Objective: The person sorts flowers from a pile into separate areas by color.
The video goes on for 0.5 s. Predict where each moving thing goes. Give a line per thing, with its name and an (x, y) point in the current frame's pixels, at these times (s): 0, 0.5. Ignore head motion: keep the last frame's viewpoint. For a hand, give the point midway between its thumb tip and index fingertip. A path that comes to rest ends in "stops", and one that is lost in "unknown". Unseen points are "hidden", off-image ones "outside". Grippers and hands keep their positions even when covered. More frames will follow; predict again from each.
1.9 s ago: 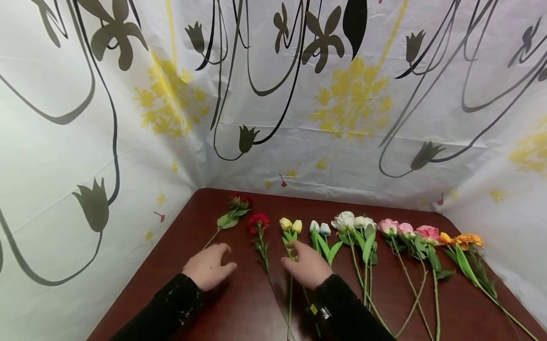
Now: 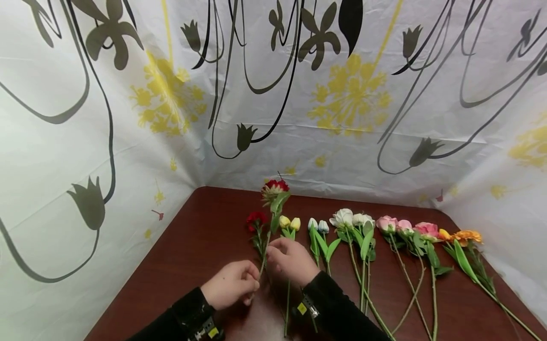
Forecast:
red flower with broad leaves: (274, 214) (266, 231)
left hand: (260, 286) (270, 304)
right hand: (272, 251) (273, 266)

